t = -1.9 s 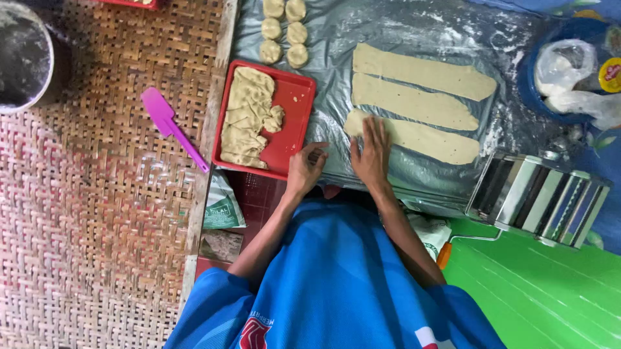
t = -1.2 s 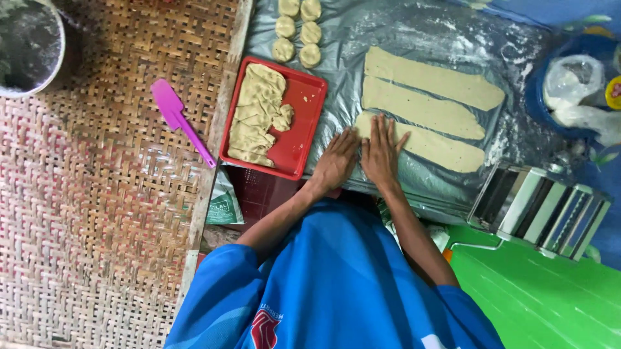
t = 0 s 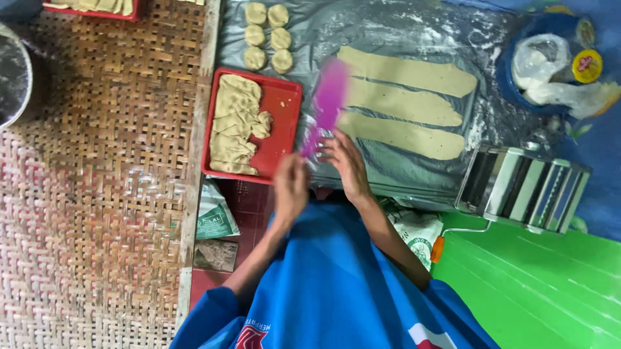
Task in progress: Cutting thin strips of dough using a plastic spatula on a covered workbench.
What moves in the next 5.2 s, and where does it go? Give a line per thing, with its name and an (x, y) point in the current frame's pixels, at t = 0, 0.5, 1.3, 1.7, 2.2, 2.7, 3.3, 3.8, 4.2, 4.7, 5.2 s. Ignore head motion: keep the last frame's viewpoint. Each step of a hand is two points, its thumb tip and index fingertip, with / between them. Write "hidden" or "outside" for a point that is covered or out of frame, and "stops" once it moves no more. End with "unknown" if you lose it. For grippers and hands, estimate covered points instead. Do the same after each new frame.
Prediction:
pink plastic spatula: (318, 129) (384, 135) (350, 147) (348, 146) (348, 165) (360, 187) (357, 174) (364, 173) (363, 171) (352, 151) (353, 151)
left hand: (301, 164)/(306, 163) (336, 132)/(342, 118) (341, 135)/(344, 121) (341, 135)/(343, 122) (343, 136)/(344, 123) (338, 135)/(337, 133) (258, 131)/(249, 130) (271, 142)/(263, 138) (263, 139)/(264, 139) (329, 139)/(334, 133) (346, 139)/(351, 123)
right hand: (339, 141)/(332, 128) (386, 140)/(373, 141) (344, 149)/(349, 143) (345, 147)/(350, 146) (345, 168)/(348, 171) (353, 184)/(357, 188) (350, 170)/(354, 179) (357, 170)/(359, 177) (359, 167)/(360, 173) (349, 149)/(351, 155) (349, 151)/(351, 155)

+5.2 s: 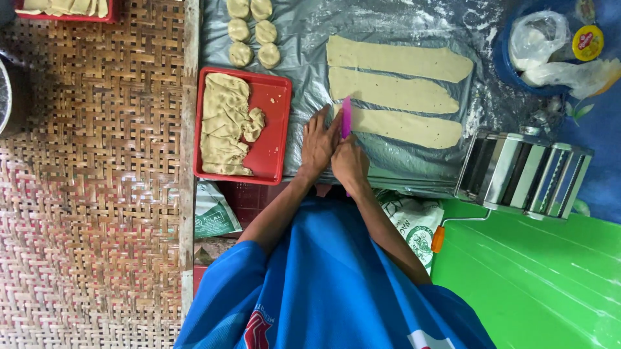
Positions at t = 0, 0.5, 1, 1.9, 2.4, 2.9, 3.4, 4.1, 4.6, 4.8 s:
pink plastic spatula: (346, 141) (345, 146) (346, 154) (355, 147) (355, 142) (354, 145) (358, 171) (363, 148) stops
left hand: (338, 129)/(342, 112) (338, 131)/(340, 110) (336, 131)/(340, 110) (344, 131)/(349, 114) (346, 130)/(351, 113) (350, 132)/(352, 115) (350, 133)/(354, 116) (357, 141)/(361, 121) stops
right hand: (342, 141)/(344, 145) (342, 146)/(346, 147) (341, 156)/(346, 157) (352, 147)/(354, 149) (351, 145)/(354, 147) (345, 150)/(351, 149) (352, 178)/(358, 177) (360, 149)/(362, 153) stops

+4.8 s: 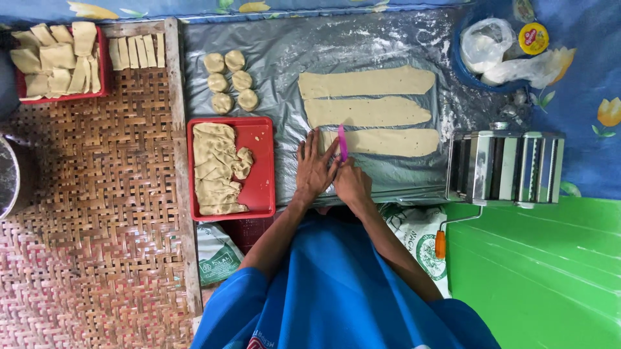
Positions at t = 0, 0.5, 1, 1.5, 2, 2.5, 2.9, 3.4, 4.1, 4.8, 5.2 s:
pink plastic spatula: (344, 162) (347, 174) (345, 159) (354, 163) (353, 160) (352, 161) (353, 169) (352, 159) (359, 161) stops
left hand: (340, 158)/(339, 140) (341, 158)/(339, 139) (340, 157)/(338, 138) (346, 158)/(347, 139) (348, 160)/(345, 139) (347, 160)/(345, 140) (346, 161)/(345, 140) (345, 160)/(346, 141) (352, 160)/(354, 140) stops
right hand: (340, 167)/(345, 167) (339, 188)/(347, 182) (338, 162)/(348, 163) (352, 165)/(356, 168) (349, 166)/(353, 166) (347, 166)/(353, 164) (346, 179)/(352, 177) (346, 163)/(353, 163) (356, 166)/(360, 165) (355, 173)/(360, 169) (350, 170)/(357, 169)

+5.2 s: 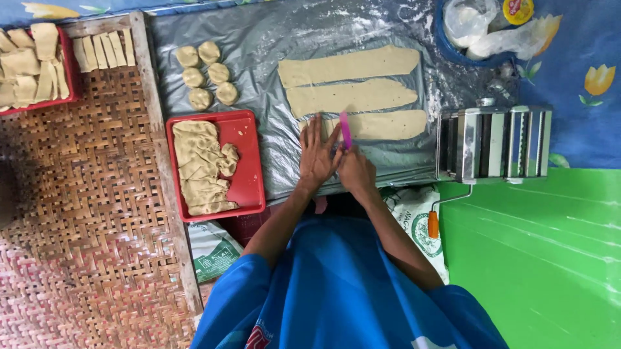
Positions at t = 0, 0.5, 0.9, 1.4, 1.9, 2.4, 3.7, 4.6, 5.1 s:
pink plastic spatula: (348, 149) (357, 174) (353, 145) (348, 142) (350, 146) (350, 142) (353, 142) stops
right hand: (340, 156)/(347, 155) (353, 182)/(357, 180) (349, 149)/(352, 153) (343, 147)/(350, 146) (342, 155)/(349, 153) (340, 150)/(349, 149) (349, 149)/(354, 147) (349, 149)/(355, 147) (346, 153)/(355, 154)

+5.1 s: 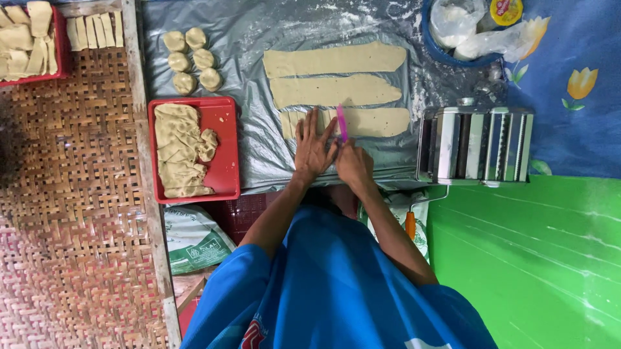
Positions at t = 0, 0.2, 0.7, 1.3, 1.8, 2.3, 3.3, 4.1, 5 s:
pink plastic spatula: (345, 142) (348, 152) (357, 161) (353, 140) (353, 137) (354, 145) (353, 139) (365, 145) (360, 139)
left hand: (338, 142)/(337, 119) (337, 141)/(337, 119) (344, 147)/(347, 124) (346, 150)/(347, 125) (346, 149)/(346, 125) (346, 151)/(346, 127) (346, 151)/(345, 127) (348, 136)/(345, 111) (353, 149)/(353, 121)
right hand: (335, 148)/(345, 150) (342, 163)/(348, 162) (352, 165)/(357, 169) (352, 144)/(355, 146) (350, 142)/(354, 145) (350, 152)/(355, 152) (344, 146)/(354, 145) (364, 147)/(365, 150) (357, 142)/(361, 144)

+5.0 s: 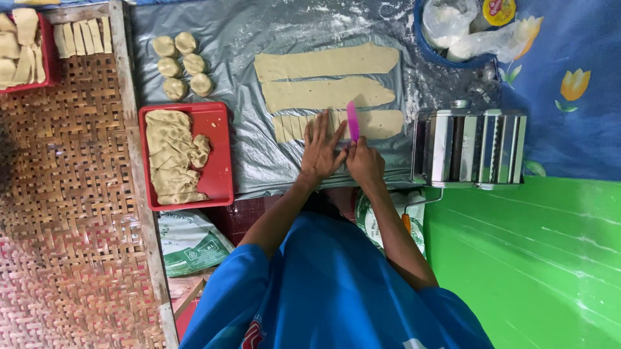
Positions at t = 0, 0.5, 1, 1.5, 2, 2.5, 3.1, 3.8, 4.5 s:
pink plastic spatula: (355, 140) (355, 141) (361, 165) (358, 140) (364, 141) (362, 140) (362, 155) (365, 141) (372, 143)
left hand: (348, 150)/(348, 122) (350, 151)/(348, 122) (350, 148)/(348, 122) (351, 152)/(352, 125) (352, 154)/(354, 128) (353, 155)/(353, 129) (352, 155)/(353, 129) (353, 156)/(354, 126) (362, 160)/(365, 131)
right hand: (352, 143)/(356, 145) (349, 147)/(356, 147) (359, 173)/(364, 170) (355, 145)/(360, 144) (361, 143)/(364, 145) (361, 143)/(365, 144) (352, 166)/(361, 169) (362, 143)/(367, 146) (367, 146)/(372, 149)

